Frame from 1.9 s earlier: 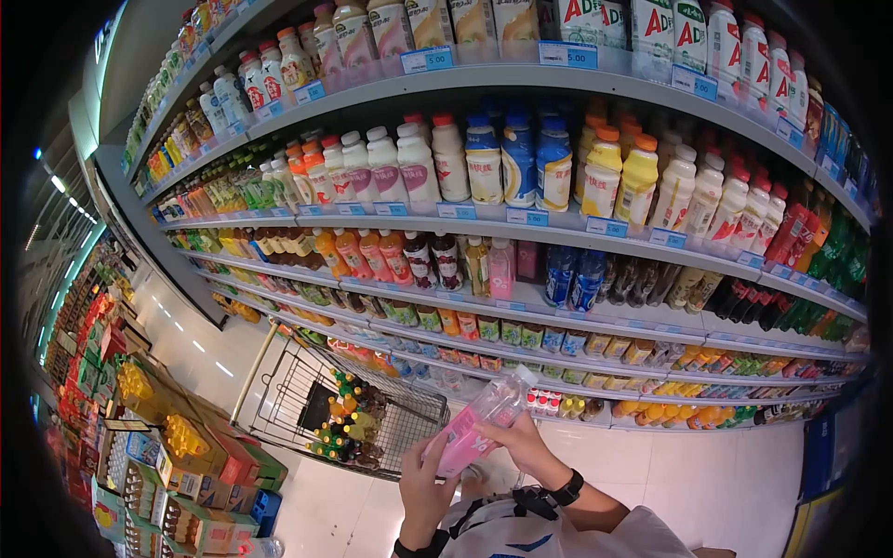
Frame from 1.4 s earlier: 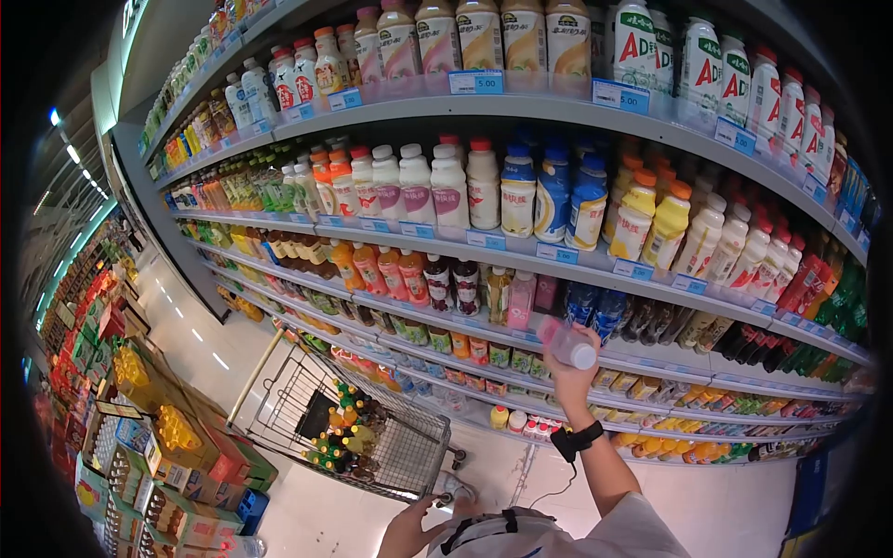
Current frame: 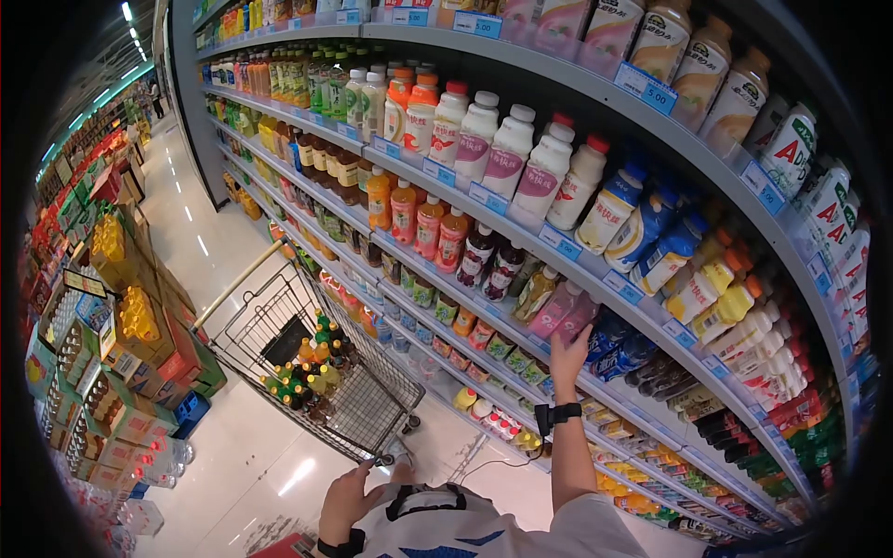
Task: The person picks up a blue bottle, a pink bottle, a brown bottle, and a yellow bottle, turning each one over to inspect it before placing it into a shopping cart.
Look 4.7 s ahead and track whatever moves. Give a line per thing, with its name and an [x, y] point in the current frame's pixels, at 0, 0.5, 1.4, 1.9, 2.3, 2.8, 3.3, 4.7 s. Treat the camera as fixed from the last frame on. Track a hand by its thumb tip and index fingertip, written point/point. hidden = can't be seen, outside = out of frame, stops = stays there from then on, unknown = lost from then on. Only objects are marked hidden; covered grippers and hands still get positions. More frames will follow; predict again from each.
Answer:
metal shopping cart: [310, 363] [310, 363] [310, 363] [315, 401] [304, 411] [302, 423] stops
brown tea bottle with green cap: hidden hidden hidden hidden hidden [340, 453] [348, 479] [413, 529]
left hand: [385, 490]/[371, 463] [391, 516]/[378, 492] [402, 546]/[391, 523] [393, 536]/[382, 514] [368, 534]/[355, 519] [348, 468]/[336, 465] [360, 487]/[353, 489] [403, 547]/[396, 549]
right hand: [557, 334]/[587, 321] [517, 431]/[527, 416] [511, 505]/[517, 491] [497, 525]/[503, 511] [479, 518]/[486, 503] outside/[495, 551] outside outside/[494, 549]

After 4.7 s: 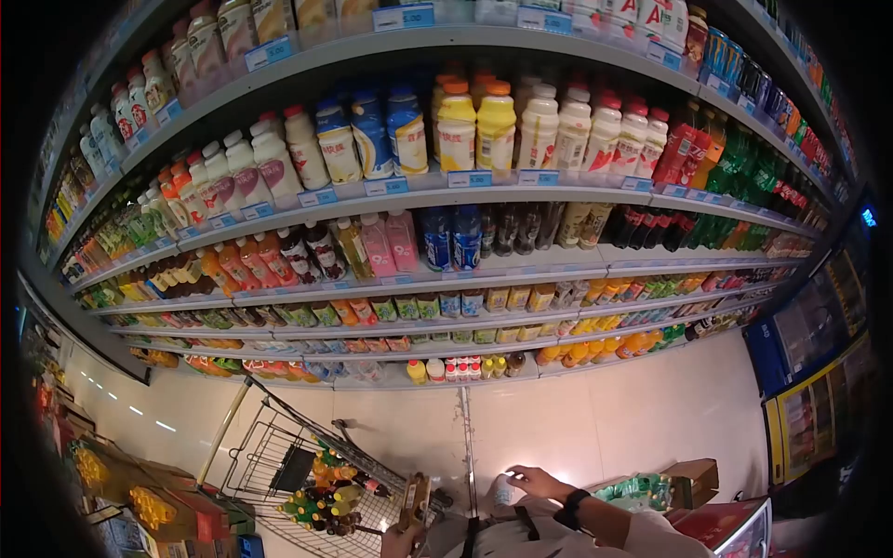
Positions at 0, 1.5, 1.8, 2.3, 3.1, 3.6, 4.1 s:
brown tea bottle with green cap: [414, 502] [494, 508] [486, 505] [504, 513] [580, 474] [617, 449] [581, 405]
left hand: [418, 523]/[420, 529] [521, 518]/[475, 464] [501, 507]/[469, 470] [468, 511]/[452, 482] [619, 416]/[623, 397] [598, 429]/[597, 413] [544, 450]/[541, 419]
right hand: [509, 482]/[507, 473] [532, 502]/[500, 512] [520, 521]/[493, 507] [545, 509]/[516, 502] [639, 475]/[616, 465] [640, 439]/[606, 459] [557, 424]/[582, 394]

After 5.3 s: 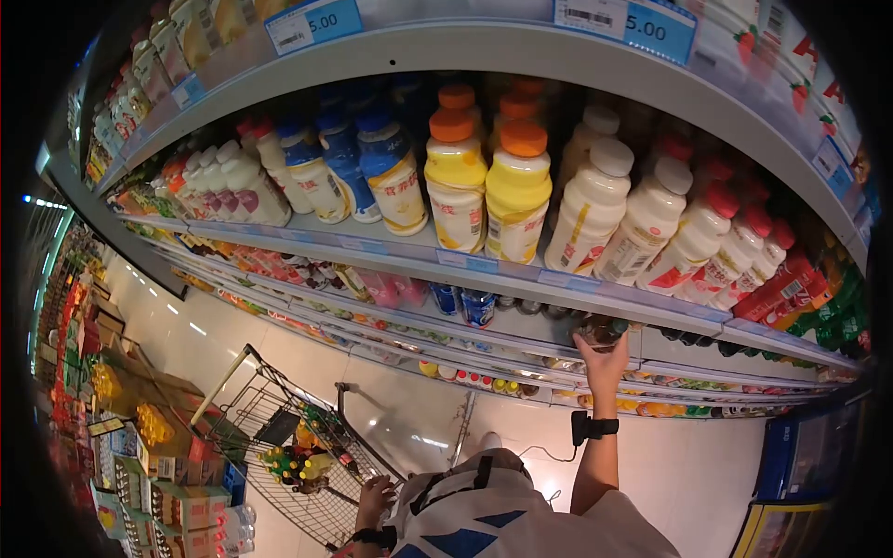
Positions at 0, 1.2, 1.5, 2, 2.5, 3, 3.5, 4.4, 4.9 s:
metal shopping cart: [293, 453] [293, 453] [286, 459] [296, 455] [308, 449] [326, 450] [339, 439] stops
brown tea bottle with green cap: hidden [303, 485] [303, 485] [303, 485] [303, 485] [303, 485] [352, 474] [366, 498] [449, 553]
left hand: [387, 479]/[388, 479] [387, 530]/[377, 535] [338, 540]/[322, 547] [342, 537]/[332, 543] [379, 535]/[373, 535] [389, 533]/[388, 539] [357, 484]/[342, 479] [363, 502]/[358, 501] outside
right hand: [578, 337]/[608, 320] [459, 468]/[451, 448] [459, 481]/[454, 462] [473, 488]/[466, 467] [489, 492]/[486, 474] [519, 496]/[523, 480] [534, 505]/[539, 489] [510, 527]/[518, 510] outside/[449, 544]

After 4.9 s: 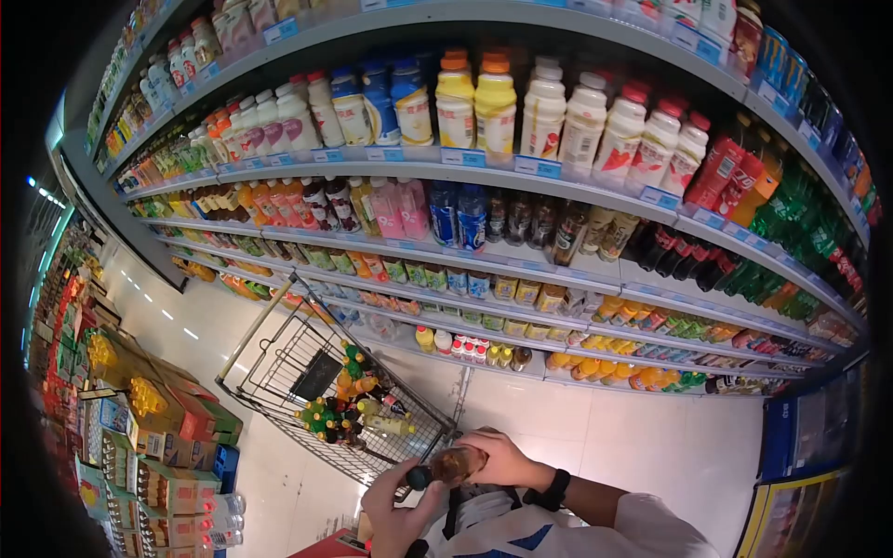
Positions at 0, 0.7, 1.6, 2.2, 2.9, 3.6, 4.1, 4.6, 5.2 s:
brown tea bottle with green cap: [449, 466] [524, 420] [562, 459] [559, 454] [545, 441] [515, 281] [522, 231] stops
left hand: [435, 481]/[418, 466] [538, 499]/[495, 461] [543, 505]/[520, 480] [512, 486]/[513, 471] [519, 472]/[538, 474] [433, 442]/[418, 420] [410, 461]/[397, 447] [446, 444]/[430, 434] [456, 435]/[430, 428]
right hand: [460, 478]/[450, 439] [532, 477]/[516, 434] [616, 423]/[587, 412] [613, 427]/[587, 420] [576, 393]/[558, 402] [499, 283]/[515, 269] [505, 232]/[522, 219] [501, 223]/[524, 224] [491, 291]/[495, 268]

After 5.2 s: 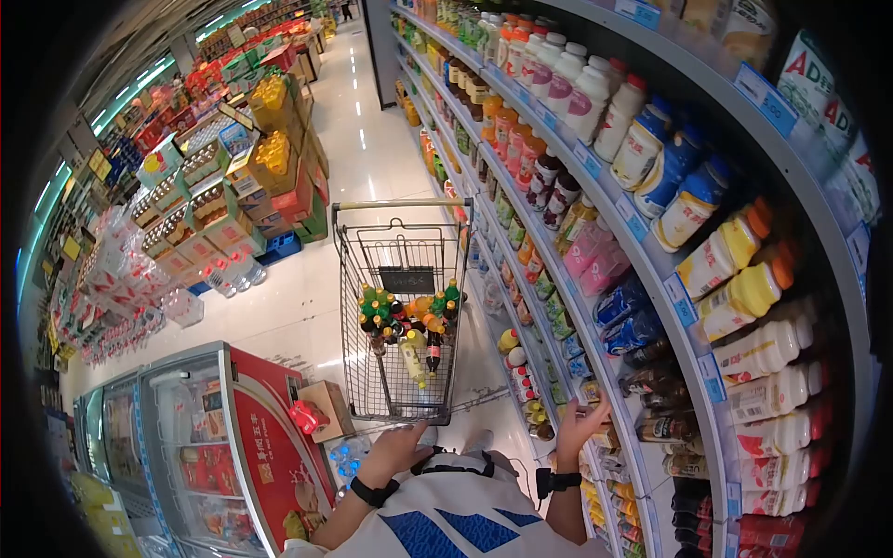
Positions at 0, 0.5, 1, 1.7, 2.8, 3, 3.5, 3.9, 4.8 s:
brown tea bottle with green cap: [377, 339] [377, 339] [377, 339] [376, 340] [424, 457] [436, 498] [439, 556] outside [417, 547]
left hand: [432, 452]/[425, 426] [418, 455]/[406, 432] [370, 396]/[365, 379] [349, 343]/[349, 342] [395, 430]/[402, 428] [405, 520]/[413, 510] outside outside outside
right hand: [579, 399]/[601, 389] [502, 389]/[504, 379] [453, 380]/[458, 372] [364, 332]/[372, 327] [436, 460]/[444, 456] [462, 504]/[458, 501] outside outside [452, 555]/[430, 551]

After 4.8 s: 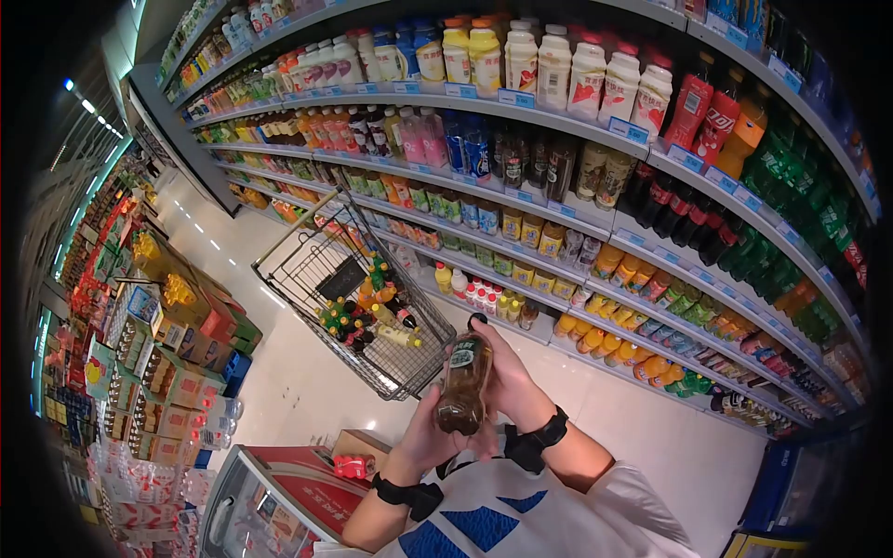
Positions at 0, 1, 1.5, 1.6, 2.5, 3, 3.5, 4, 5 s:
brown tea bottle with green cap: [466, 377] [458, 323] [507, 188] [516, 179] [512, 162] hidden hidden hidden [535, 167]
pale yellow drink bottle: [384, 315] [384, 315] [384, 315] [384, 315] [384, 315] [384, 315] [384, 315] [387, 317] [444, 344]
left hand: [429, 384]/[490, 399] [460, 362]/[439, 327] [381, 320]/[371, 305] [367, 320]/[356, 306] [324, 344]/[319, 338] [337, 354]/[325, 349] [351, 383]/[345, 385] [361, 416]/[363, 421] [449, 349]/[437, 317]
right hand: [477, 321]/[461, 341] [457, 327]/[465, 303] [502, 200]/[522, 191] [511, 190]/[531, 180] [514, 160]/[538, 151] [430, 271]/[434, 255] [377, 302]/[384, 293] [370, 307]/[374, 301] [438, 312]/[440, 303]

